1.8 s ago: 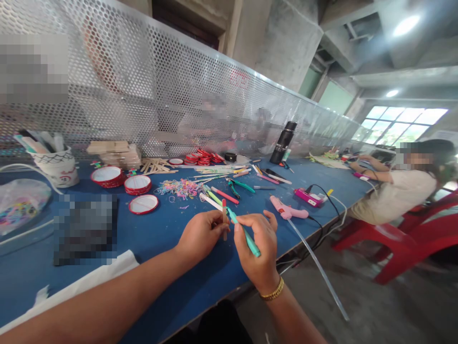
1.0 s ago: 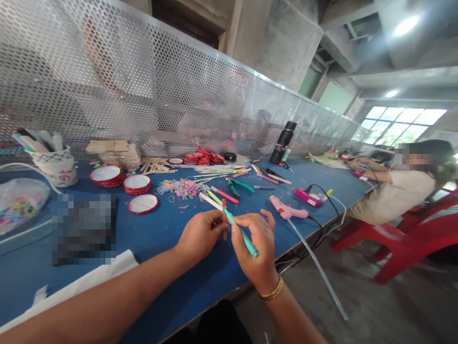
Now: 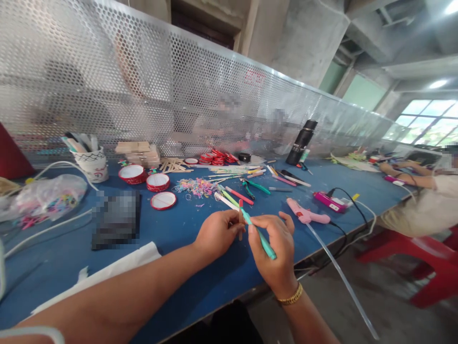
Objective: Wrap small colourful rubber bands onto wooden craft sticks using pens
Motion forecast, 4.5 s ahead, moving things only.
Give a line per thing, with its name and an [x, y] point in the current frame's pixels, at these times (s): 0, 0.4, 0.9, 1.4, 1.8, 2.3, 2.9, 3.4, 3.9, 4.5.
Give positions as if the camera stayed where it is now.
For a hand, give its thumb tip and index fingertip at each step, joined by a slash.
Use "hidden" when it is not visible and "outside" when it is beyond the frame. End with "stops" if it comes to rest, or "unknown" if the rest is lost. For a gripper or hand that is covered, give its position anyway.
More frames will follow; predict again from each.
teal marker pen: [258, 234] [258, 232] [258, 230] [261, 227] [257, 227] [258, 231] [257, 224] [250, 225] [245, 224] [252, 219]
wooden craft stick with red tip: [241, 220] [240, 219] [240, 217] [239, 217] [240, 218] [236, 221] [230, 219] [224, 220] [226, 216] [224, 216]
left hand: [243, 227]/[244, 231] [243, 227]/[244, 231] [243, 225]/[241, 230] [245, 223]/[245, 226] [244, 224]/[243, 229] [244, 226]/[241, 227] [238, 224]/[236, 225] [229, 225]/[227, 225] [235, 223]/[232, 223] [235, 220]/[229, 221]
right hand: [254, 227]/[251, 226] [254, 226]/[251, 224] [254, 224]/[251, 224] [258, 222]/[254, 221] [254, 223]/[250, 222] [252, 225]/[251, 222] [251, 219]/[250, 217] [244, 222]/[241, 215] [241, 221]/[237, 217] [246, 210]/[241, 211]

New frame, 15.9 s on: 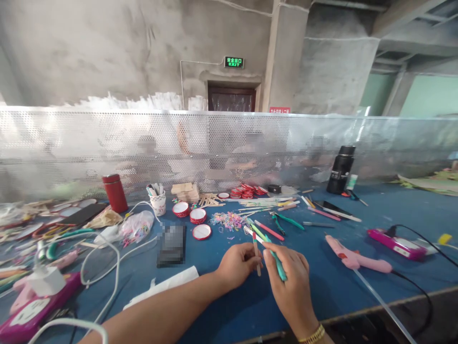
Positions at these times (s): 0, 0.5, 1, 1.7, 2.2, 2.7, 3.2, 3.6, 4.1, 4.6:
right hand: [267, 254]/[263, 247] [269, 251]/[267, 242] [268, 251]/[265, 243] [269, 251]/[267, 255] [268, 251]/[267, 256] stops

